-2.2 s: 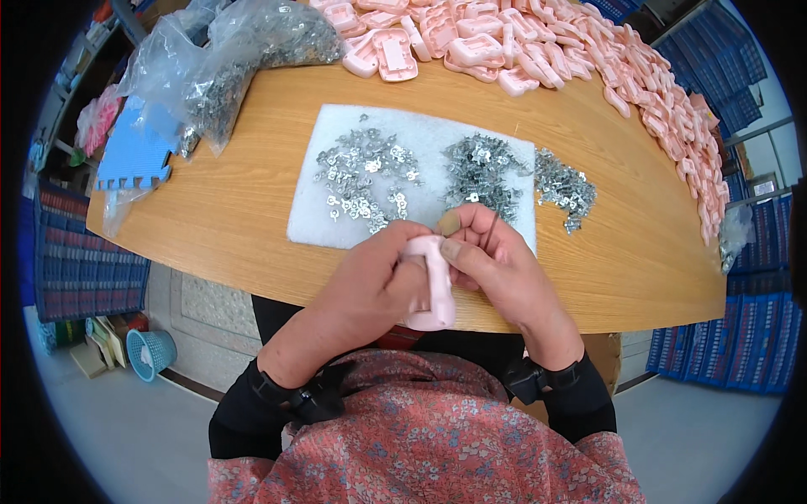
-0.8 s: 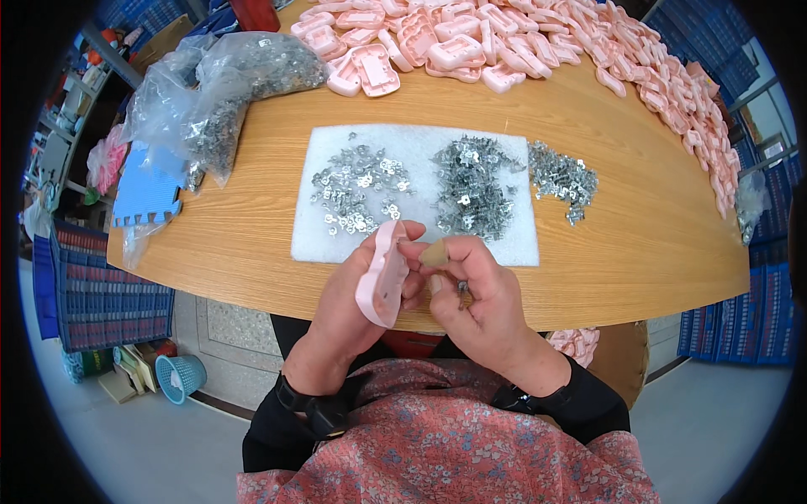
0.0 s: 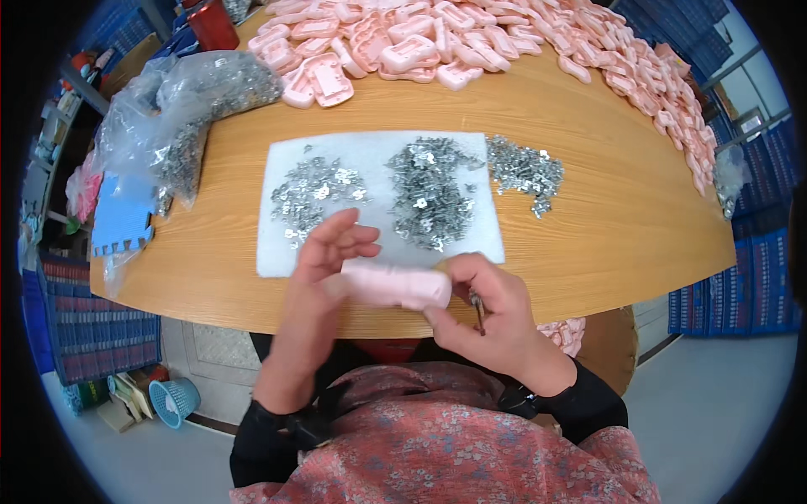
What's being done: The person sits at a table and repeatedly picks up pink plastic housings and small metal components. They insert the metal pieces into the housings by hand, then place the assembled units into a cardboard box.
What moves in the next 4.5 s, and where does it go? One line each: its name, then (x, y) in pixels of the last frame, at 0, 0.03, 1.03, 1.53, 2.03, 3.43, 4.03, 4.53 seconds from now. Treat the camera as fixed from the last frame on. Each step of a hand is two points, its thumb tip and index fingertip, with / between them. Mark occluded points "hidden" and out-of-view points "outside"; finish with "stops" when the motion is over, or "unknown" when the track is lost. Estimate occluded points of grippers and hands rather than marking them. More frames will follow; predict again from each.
pink plastic housing: (396, 286) (395, 302) (398, 258) (399, 253) (403, 256) (407, 244) (422, 282) (427, 286)
small screwdriver: (478, 309) (479, 307) (503, 253) (488, 281) (489, 252) (496, 258) (510, 256) (485, 275)
small metal contact: hidden hidden (454, 246) (437, 255) (439, 265) (446, 279) (469, 264) (446, 264)
left hand: (352, 267)/(352, 209) (359, 276)/(363, 215) (432, 266)/(427, 218) (435, 269)/(430, 216) (433, 271)/(430, 222) (358, 216)/(411, 186) (418, 257)/(447, 232) (423, 259)/(445, 238)
right hand: (418, 310)/(430, 280) (422, 320)/(430, 292) (460, 249)/(473, 239) (447, 262)/(455, 256) (448, 264)/(455, 245) (449, 283)/(453, 250) (479, 267)/(486, 242) (457, 270)/(463, 252)

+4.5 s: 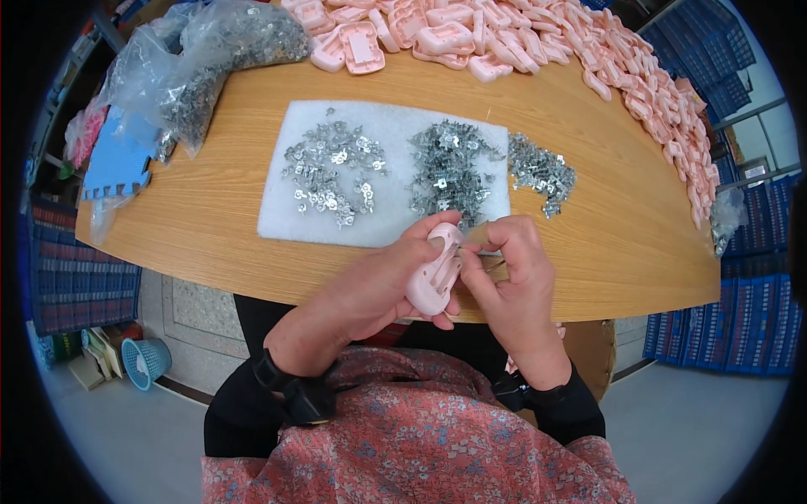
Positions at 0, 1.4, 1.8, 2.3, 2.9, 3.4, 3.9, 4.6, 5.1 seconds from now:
pink plastic housing: (435, 268) (441, 271) (443, 273) (438, 291) (381, 267) (383, 290) (393, 284) (464, 310) (578, 335)
small screwdriver: (497, 265) (499, 258) (503, 260) (499, 258) (487, 267) (481, 262) (502, 272) (533, 330) hidden
left hand: (438, 239)/(458, 223) (449, 247)/(460, 224) (447, 253)/(457, 225) (440, 271)/(451, 243) (388, 238)/(427, 243) (387, 257)/(425, 275) (393, 253)/(435, 268) (404, 286)/(427, 265) (400, 277)/(414, 269)
right hand: (469, 256)/(479, 238) (473, 255)/(481, 240) (474, 255)/(485, 234) (462, 260)/(461, 241) (440, 265)/(441, 227) (428, 274)/(437, 264) (457, 264)/(457, 241) (485, 330)/(490, 292) (589, 338)/(588, 331)

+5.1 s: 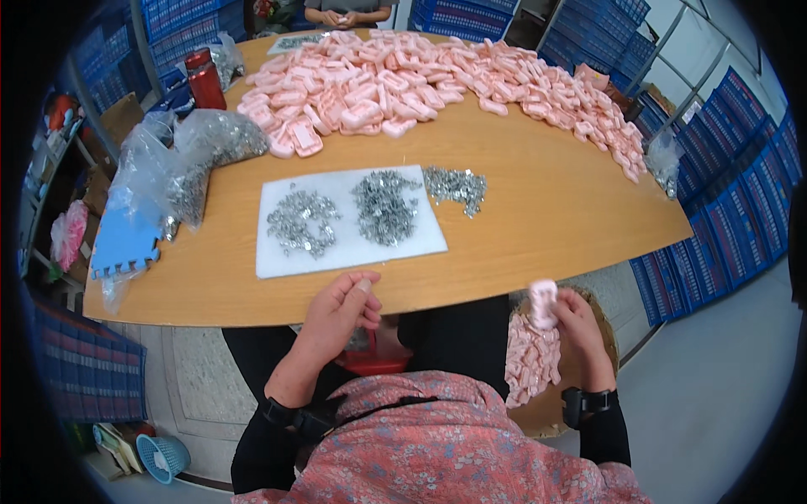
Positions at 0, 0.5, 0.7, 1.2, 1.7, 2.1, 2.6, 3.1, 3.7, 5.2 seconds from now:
pink plastic housing: (304, 136) (304, 136) (304, 136) (303, 129) (349, 262) (382, 264) (394, 257) (383, 249) (390, 253) (400, 274)
small screwdriver: hidden hidden hidden hidden hidden (489, 229) (451, 264) (453, 240) (449, 256) hidden
small metal contact: hidden hidden hidden hidden (467, 219) (461, 226) (427, 255) (419, 244) (417, 271) (405, 253)
left hand: (363, 282)/(376, 280) (326, 166)/(316, 162) (315, 133)/(283, 112) (314, 127)/(292, 115) (368, 248)/(372, 235) (401, 246)/(408, 235) (419, 249)/(421, 230) (405, 230)/(405, 219) (350, 196)/(400, 215) (387, 245)/(409, 240)
right hand: (553, 303)/(551, 298) (599, 315)/(601, 311) (592, 284)/(592, 278) (527, 252)/(528, 245) (478, 221)/(478, 213) (469, 230)/(476, 225) (439, 254)/(438, 243) (427, 247)/(426, 247) (428, 273)/(426, 266) (416, 253)/(423, 248)

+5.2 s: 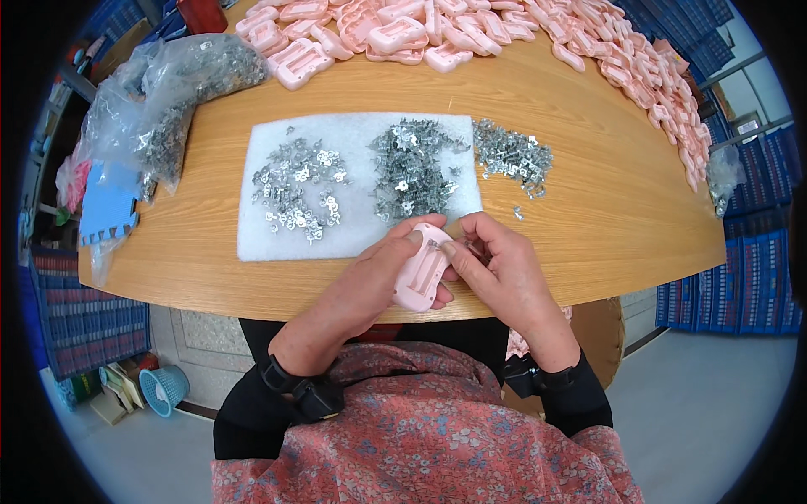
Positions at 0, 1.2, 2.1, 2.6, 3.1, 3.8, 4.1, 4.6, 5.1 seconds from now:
pink plastic housing: (422, 267) (434, 275) (436, 269) (435, 269) (434, 268) (404, 255) (401, 254) (482, 263) (386, 317)
small screwdriver: hidden hidden (464, 256) (454, 252) (455, 252) (501, 239) (474, 270) (532, 264) (495, 253)
left hand: (411, 233)/(441, 223) (431, 256)/(443, 230) (434, 258)/(435, 224) (437, 260)/(434, 224) (426, 253)/(431, 228) (420, 226)/(454, 234) (416, 225)/(443, 235) (434, 257)/(448, 224) (400, 296)/(430, 286)
right hand: (449, 249)/(459, 241) (456, 255)/(457, 246) (481, 270)/(480, 258) (485, 275)/(476, 257) (486, 271)/(481, 259) (484, 253)/(466, 238) (456, 270)/(448, 255) (495, 286)/(498, 256) (456, 257)/(460, 240)

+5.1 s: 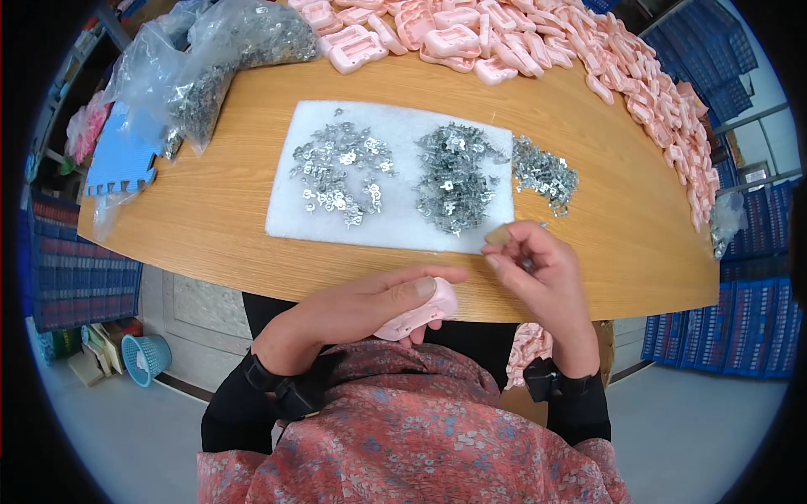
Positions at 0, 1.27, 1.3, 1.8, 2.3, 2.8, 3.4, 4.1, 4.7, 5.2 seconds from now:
pink plastic housing: (417, 310) (371, 225) (372, 225) (377, 228) (379, 252) (387, 260) (391, 258) (370, 252) stops
small screwdriver: (526, 261) (441, 210) (442, 211) (452, 223) (468, 217) (450, 232) (458, 230) (548, 243) hidden hidden
small metal contact: hidden (391, 231) (392, 232) (409, 241) (417, 238) (399, 234) (409, 233) (521, 252) (535, 252) (533, 251)
left hand: (439, 290)/(460, 285) (397, 240)/(389, 185) (397, 240)/(392, 187) (405, 247)/(399, 189) (362, 207)/(415, 209) (357, 205)/(421, 220) (368, 207)/(424, 220) (384, 238)/(397, 208) stops
right hand: (490, 261)/(495, 245) (406, 229)/(413, 211) (408, 231)/(415, 212) (420, 241)/(427, 223) (430, 236)/(436, 213) (413, 237)/(424, 225) (423, 238)/(433, 222) (525, 253)/(532, 244) (549, 268)/(549, 250) (560, 279)/(550, 252)

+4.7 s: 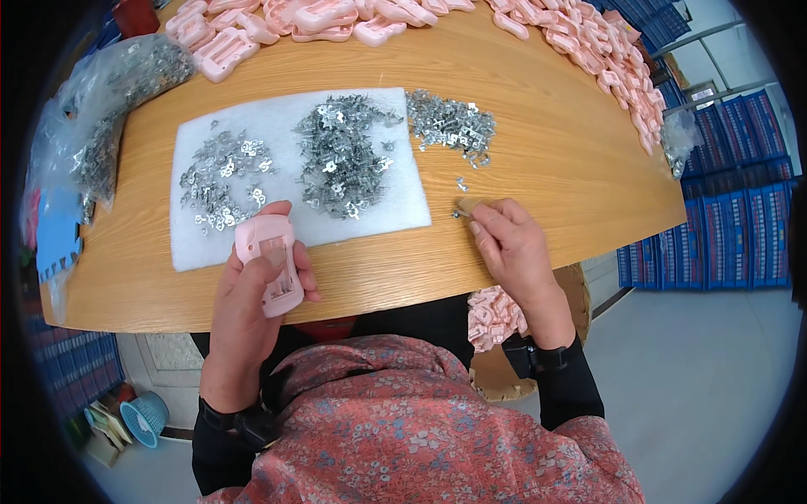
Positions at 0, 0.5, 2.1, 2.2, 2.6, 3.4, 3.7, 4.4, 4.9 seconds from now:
pink plastic housing: (270, 265) (269, 265) hidden hidden (268, 267) (360, 269) (358, 258) (352, 279) (359, 274)
small screwdriver: hidden hidden (487, 257) (486, 262) (484, 324) (460, 251) (448, 244) (420, 255) (403, 269)
small metal contact: hidden hidden hidden hidden hidden (400, 269) (394, 266) (369, 250) (370, 250)
right hand: (481, 227)/(475, 207) (497, 235)/(477, 209) (475, 286)/(487, 233) (474, 291)/(486, 236) (479, 303)/(480, 293) (416, 267)/(416, 240) (404, 268)/(403, 238) (385, 252)/(392, 231) (387, 258)/(385, 246)

